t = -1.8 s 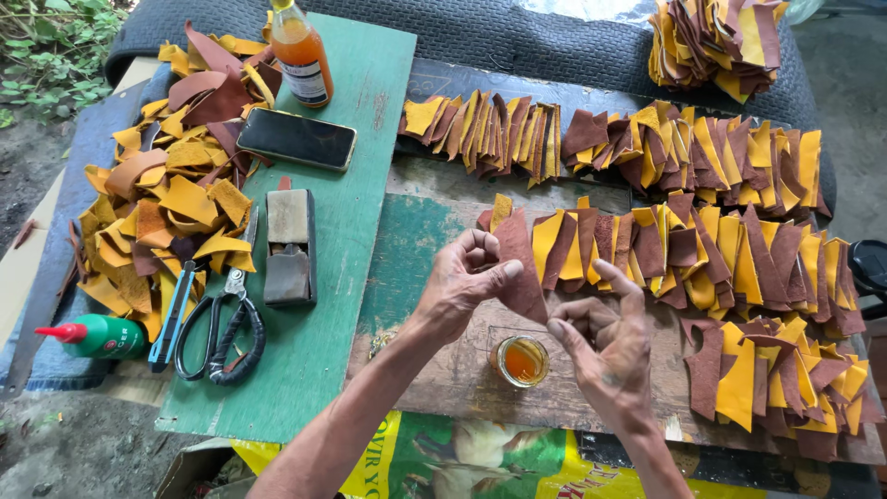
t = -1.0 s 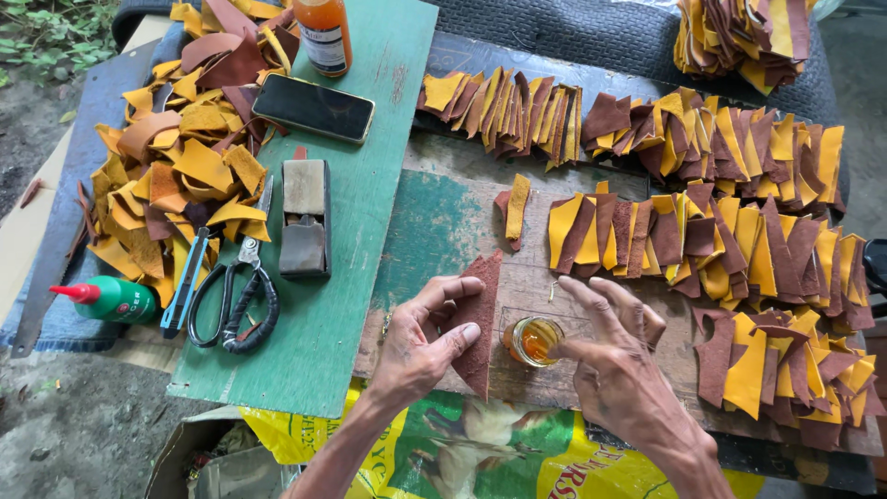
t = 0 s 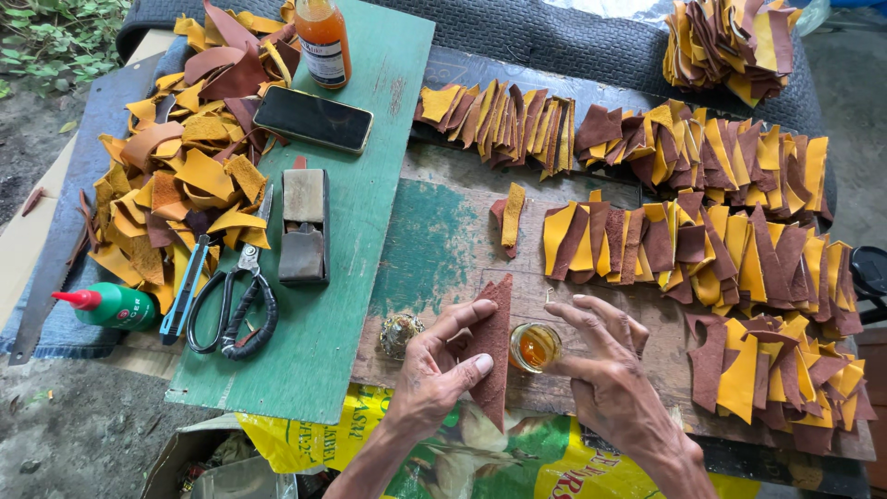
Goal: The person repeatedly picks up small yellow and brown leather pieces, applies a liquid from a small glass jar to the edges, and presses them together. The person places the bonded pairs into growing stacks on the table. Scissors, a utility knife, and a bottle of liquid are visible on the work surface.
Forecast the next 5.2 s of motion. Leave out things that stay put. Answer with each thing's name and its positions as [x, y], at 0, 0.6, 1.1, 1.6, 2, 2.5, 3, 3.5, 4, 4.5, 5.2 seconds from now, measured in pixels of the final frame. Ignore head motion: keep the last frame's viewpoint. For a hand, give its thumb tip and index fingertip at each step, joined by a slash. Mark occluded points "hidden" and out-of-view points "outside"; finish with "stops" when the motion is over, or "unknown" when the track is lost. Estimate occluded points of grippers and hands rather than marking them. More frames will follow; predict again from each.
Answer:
pointed brown leather piece: [491, 347] [520, 367] [527, 368] [515, 345] [511, 339] [507, 336] [502, 321] [500, 315] [492, 309] [502, 327] [510, 217]
left hand: [492, 365]/[492, 308] [518, 384]/[525, 324] [522, 383]/[531, 325] [515, 364]/[516, 305] [513, 354]/[507, 295] [512, 352]/[505, 293] [514, 348]/[498, 276] [514, 344]/[495, 273] [502, 334]/[481, 266] [498, 343]/[496, 283] [513, 228]/[508, 194]
right hand: [575, 372]/[545, 370] [562, 364]/[558, 298] [559, 371]/[563, 310] [549, 404]/[540, 338] [543, 411]/[533, 359] [540, 401]/[536, 356] [558, 414]/[552, 346] [545, 417]/[535, 352] [535, 425]/[525, 361] [556, 414]/[536, 350] [578, 389]/[551, 369]

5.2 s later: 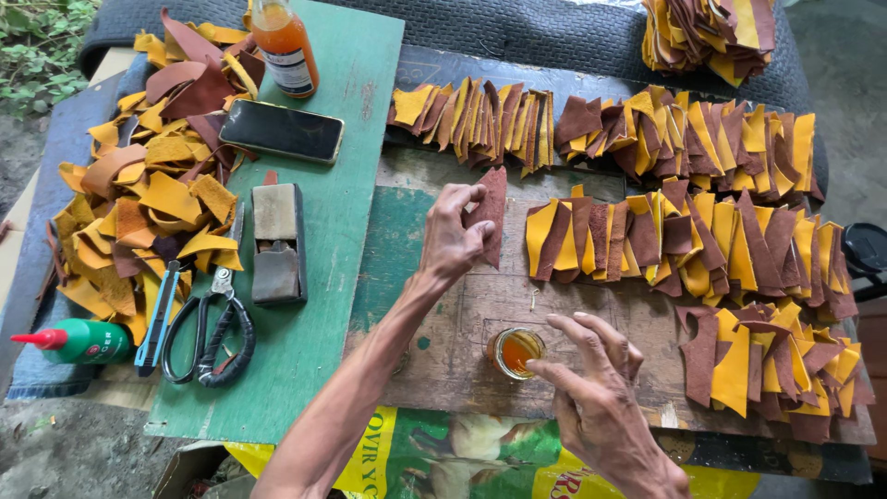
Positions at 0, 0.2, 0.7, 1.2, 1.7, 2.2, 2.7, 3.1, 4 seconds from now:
pointed brown leather piece: [489, 215] [493, 209] [488, 205] [491, 204] [512, 172] [491, 208] [490, 214] [491, 217] [487, 209]
tapered yellow leather strip: [539, 233] [539, 233] [539, 233] [539, 233] [539, 233] [539, 233] [539, 233] [539, 233] [552, 210]
left hand: [492, 226]/[486, 191] [494, 220]/[488, 185] [481, 219]/[478, 197] [484, 221]/[477, 207] [523, 215]/[521, 199] [476, 222]/[477, 202] [484, 227]/[488, 201] [481, 226]/[485, 197] [556, 232]/[542, 203]
right hand: [563, 390]/[533, 371] [560, 384]/[533, 366] [556, 376]/[528, 362] [561, 373]/[529, 359] [563, 372]/[530, 356] [561, 375]/[527, 359] [562, 374]/[536, 365] [621, 328]/[610, 289] [606, 315]/[628, 251]

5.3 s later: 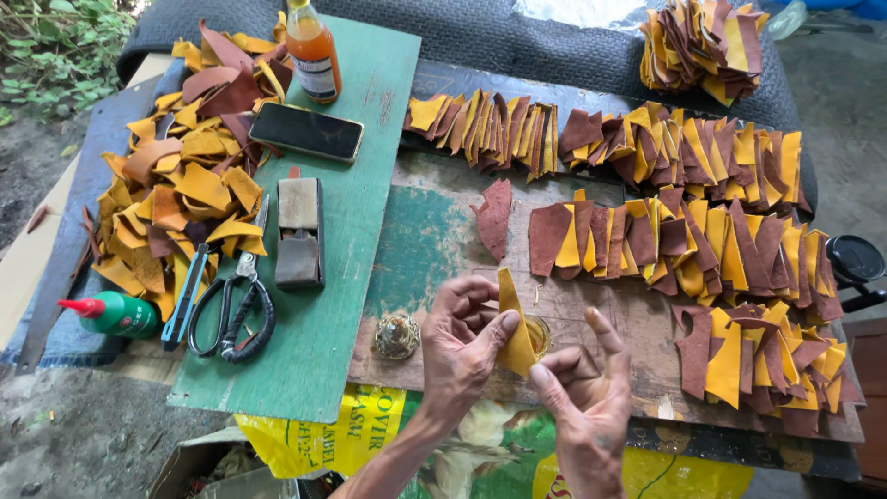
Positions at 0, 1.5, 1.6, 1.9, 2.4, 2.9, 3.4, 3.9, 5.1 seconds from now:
tapered yellow leather strip: [514, 327] [538, 396] [535, 392] [531, 389] [536, 391] [538, 389] [520, 359] [514, 351] [495, 334]
left hand: [513, 316]/[492, 282] [540, 417]/[545, 348] [537, 412]/[540, 345] [535, 406]/[535, 340] [540, 409]/[540, 342] [542, 408]/[544, 342] [525, 377]/[515, 311] [518, 365]/[504, 301] [501, 361]/[491, 300]
right hand: [538, 372]/[590, 313] [563, 400]/[564, 340] [561, 405]/[558, 348] [565, 410]/[554, 367] [580, 393]/[569, 336] [591, 390]/[560, 330] [560, 425]/[540, 365] [547, 420]/[533, 371] [536, 396]/[528, 329]

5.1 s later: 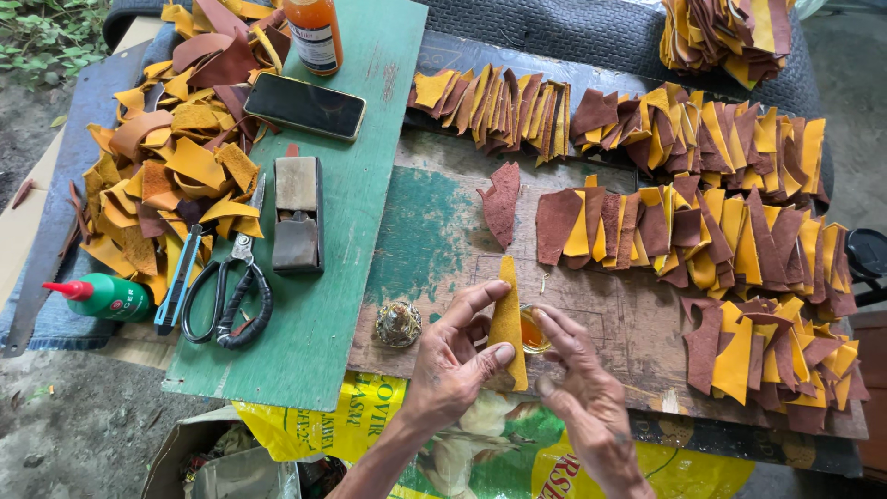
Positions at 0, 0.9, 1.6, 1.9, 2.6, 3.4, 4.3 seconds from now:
tapered yellow leather strip: [507, 323] [499, 308] [496, 294] [515, 201] stops
left hand: [514, 352]/[504, 288] [513, 334]/[493, 273] [510, 321]/[487, 260] [512, 222]/[518, 178] [503, 204]/[516, 179] [508, 216]/[519, 171] [506, 214]/[520, 156]
right hand: [548, 388]/[542, 319] [536, 402]/[528, 357] [523, 402]/[530, 346] [585, 384]/[593, 345] [600, 382]/[618, 337] [592, 382]/[611, 341] [568, 357]/[550, 343]

